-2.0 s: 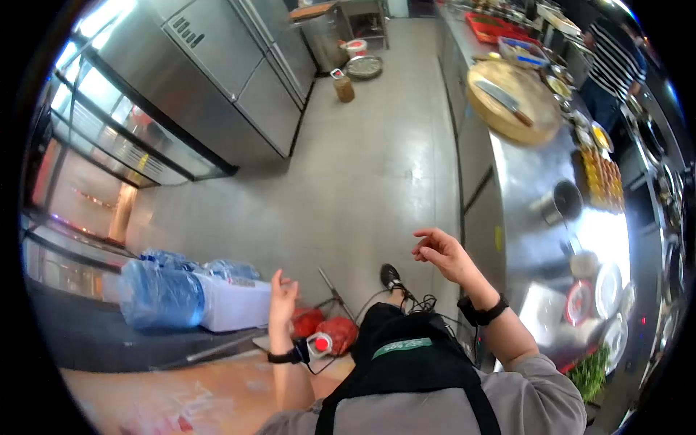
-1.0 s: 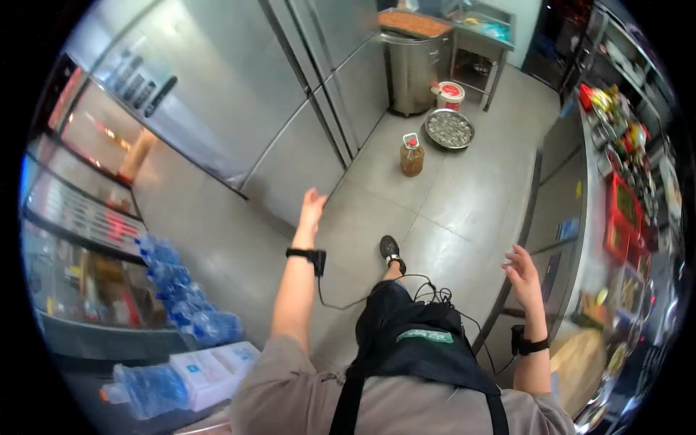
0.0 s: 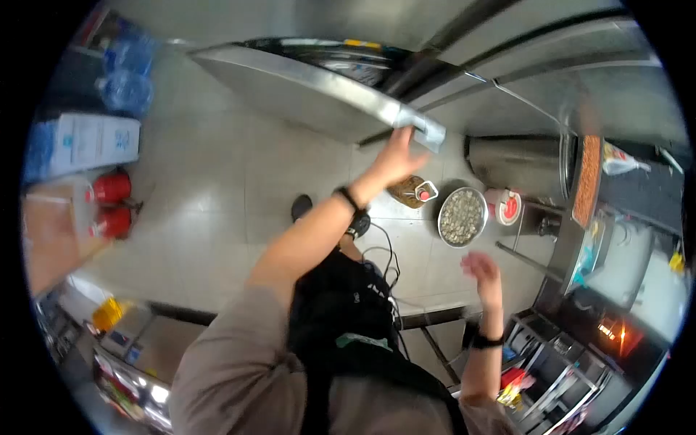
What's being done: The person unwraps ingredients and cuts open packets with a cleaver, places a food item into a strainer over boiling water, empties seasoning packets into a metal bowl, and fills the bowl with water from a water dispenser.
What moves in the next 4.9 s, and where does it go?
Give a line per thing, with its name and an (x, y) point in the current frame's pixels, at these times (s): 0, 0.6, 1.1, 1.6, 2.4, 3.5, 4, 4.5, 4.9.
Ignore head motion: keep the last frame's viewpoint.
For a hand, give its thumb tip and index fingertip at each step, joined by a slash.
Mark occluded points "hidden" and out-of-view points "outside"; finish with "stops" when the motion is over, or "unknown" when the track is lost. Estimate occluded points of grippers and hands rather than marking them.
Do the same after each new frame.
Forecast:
stainless steel fridge door: (310, 91) (209, 167) (199, 171) stops
white plastic bag: hidden (277, 85) (266, 101) (201, 240) (224, 244) (253, 207) (255, 188) (273, 191) (332, 304)
green food packet: hidden hidden hidden hidden hidden hidden hidden (291, 213) (347, 316)
left hand: (422, 158)/(409, 126) (191, 283)/(174, 271) (183, 281)/(168, 269) (209, 257)/(179, 248) (216, 246)/(224, 244) (242, 239)/(238, 224) (245, 236)/(242, 222) (252, 233)/(246, 219) (319, 333)/(295, 314)
right hand: (473, 264)/(469, 257) (318, 116)/(327, 110) (298, 90)/(299, 91) (213, 198)/(214, 201) (237, 207)/(237, 204) (283, 207)/(283, 203) (278, 202)/(279, 199) (302, 205)/(296, 202) (331, 303)/(315, 290)

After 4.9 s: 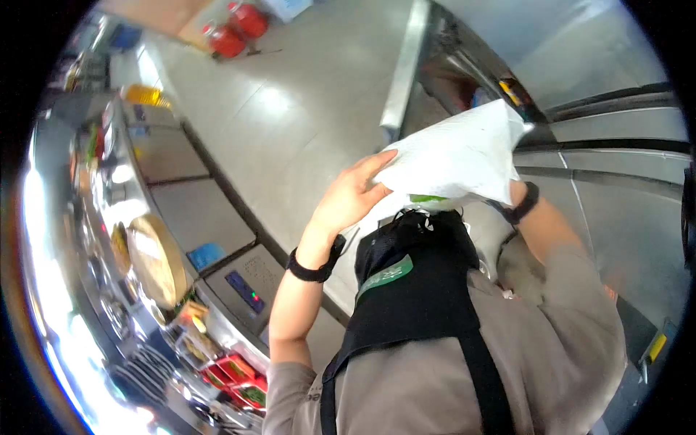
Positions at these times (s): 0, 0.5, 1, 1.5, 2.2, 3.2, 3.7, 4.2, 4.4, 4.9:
white plastic bag: (455, 158) (261, 281) (212, 278) (194, 294) (205, 334) stops
green food packet: (428, 199) (263, 265) (183, 296) (153, 277) (127, 281) (133, 272) (123, 274) (113, 286) (127, 280) (139, 269)
cleaver with wooden handle: hidden (144, 241) (144, 241) (144, 241) (144, 241) (144, 241) (144, 241) (145, 243) (148, 240) (115, 242)
left hand: (390, 189)/(391, 154) (228, 328)/(219, 319) (198, 327)/(199, 318) (190, 319)/(194, 323) (206, 360)/(206, 363) (138, 287)/(141, 292) (126, 284)/(129, 285) (116, 303)/(116, 298) (125, 292)/(127, 290) (136, 272)/(135, 281)
right hand: (438, 168)/(427, 154) (244, 319)/(244, 304) (184, 306)/(189, 293) (144, 276)/(149, 271) (119, 276)/(121, 276) (126, 271)/(128, 269) (117, 274)/(116, 271) (127, 238)/(127, 244) (128, 232)/(128, 236) (106, 225)/(107, 229)

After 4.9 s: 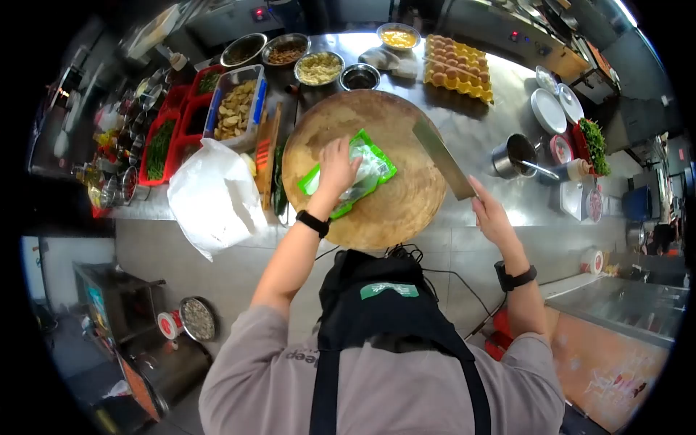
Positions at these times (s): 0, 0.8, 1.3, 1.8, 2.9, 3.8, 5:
green food packet: (353, 174) (347, 176) (345, 185) (345, 187) (370, 184) stops
cleaver with wooden handle: (444, 160) (384, 166) (410, 143) (408, 150) (402, 146) (399, 174) (420, 142)
left hand: (358, 157)/(348, 138) (367, 176)/(350, 158) (370, 186)/(365, 164) (374, 188)/(370, 181) (375, 202)/(379, 186) (382, 192)/(379, 174) (393, 189)/(395, 180)
right hand: (474, 202)/(471, 185) (406, 184)/(389, 168) (432, 182)/(422, 164) (372, 173)/(377, 170) (417, 179)/(419, 175) (439, 206)/(417, 180) (400, 174)/(400, 179)

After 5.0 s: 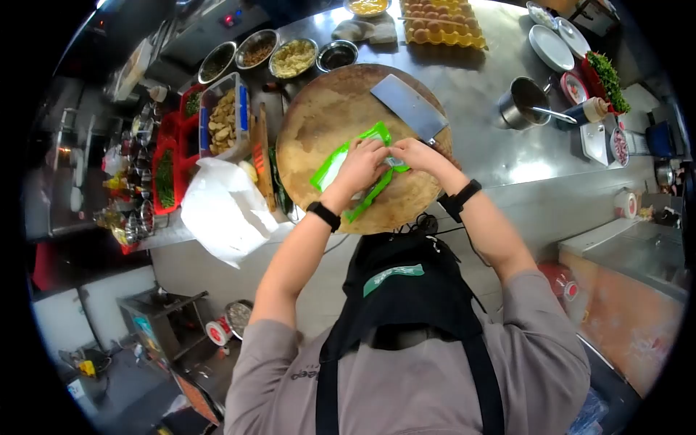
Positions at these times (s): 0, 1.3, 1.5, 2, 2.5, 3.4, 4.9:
green food packet: (357, 171) (341, 180) (348, 184) (331, 186) (269, 160) (330, 170) (320, 167)
pale yellow food block in white wrapper: hidden hidden hidden hidden (358, 162) (388, 139) (385, 156)
yellow and red seasoning sachet: hidden hidden hidden hidden (338, 175) (358, 133) (358, 133)
clear sachet of dark sauce: hidden hidden hidden hidden (360, 190) (374, 162) (374, 162)
left hand: (386, 167)/(386, 158) (342, 214)/(347, 208) (312, 200)/(308, 195) (278, 183)/(298, 178) (225, 146)/(226, 157) (300, 166)/(276, 157) (367, 155)/(358, 144)
right hand: (391, 150)/(394, 154) (354, 194)/(358, 188) (361, 190)/(365, 183) (349, 175)/(334, 181) (369, 167)/(359, 153) (405, 132)/(402, 126) (413, 144)/(413, 127)

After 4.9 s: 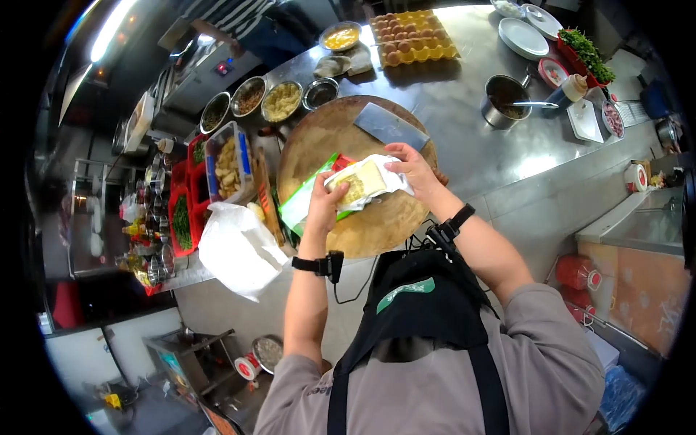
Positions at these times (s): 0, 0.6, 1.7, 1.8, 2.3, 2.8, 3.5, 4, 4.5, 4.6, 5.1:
cleaver with wooden handle: (391, 127) (393, 130) (418, 144) (417, 144) (479, 155) (445, 147) (445, 154) (496, 124) (433, 112) (421, 105) (397, 100)
pale yellow food block in white wrapper: (364, 182) (368, 175) (402, 150) (405, 149) (408, 150) (410, 154) (407, 155) (417, 147) (387, 135) (395, 148) (393, 162)
left hand: (348, 183)/(339, 174) (358, 174)/(344, 168) (402, 165)/(391, 146) (402, 165)/(392, 146) (403, 166)/(390, 150) (410, 172)/(399, 154) (410, 170)/(397, 153) (416, 167)/(403, 142) (374, 151)/(371, 121) (380, 164)/(381, 132) (385, 183)/(382, 152)
right hand: (387, 165)/(386, 150) (419, 169)/(419, 153) (455, 157)/(433, 138) (448, 154)/(425, 137) (517, 182)/(486, 160) (479, 172)/(456, 142) (472, 153)/(445, 137) (535, 169)/(517, 132) (463, 148)/(457, 125) (449, 134)/(443, 126) (419, 141)/(428, 146)

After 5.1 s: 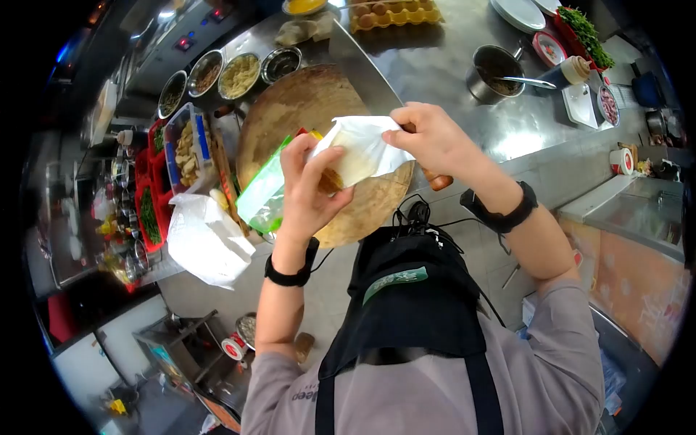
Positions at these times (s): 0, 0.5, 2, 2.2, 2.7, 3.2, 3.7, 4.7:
white plastic bag: (209, 240) (209, 240) (209, 240) (204, 238) (200, 249) (244, 309) (218, 348) (159, 338)
green food packet: (264, 194) (264, 194) (229, 237) (230, 243) (201, 286) (194, 354) (181, 376) (138, 352)
cleaver with wooden handle: (364, 74) (363, 56) (356, 109) (356, 109) (356, 109) (356, 109) hidden hidden
pale yellow food block in white wrapper: (359, 150) (355, 145) (275, 121) (275, 121) (275, 121) (275, 121) (275, 121) hidden
left hand: (347, 185)/(341, 151) (348, 181)/(335, 149) (225, 230)/(217, 219) (209, 243)/(194, 245) (208, 279)/(199, 275) (240, 349)/(232, 343) (200, 368)/(192, 365) (151, 350)/(150, 350)
right hand: (390, 134)/(403, 139) (382, 124)/(400, 126) (265, 217)/(261, 197) (264, 230)/(259, 219) (229, 271)/(222, 259) (197, 325)/(190, 320) (188, 361)/(187, 363) (136, 345)/(130, 341)

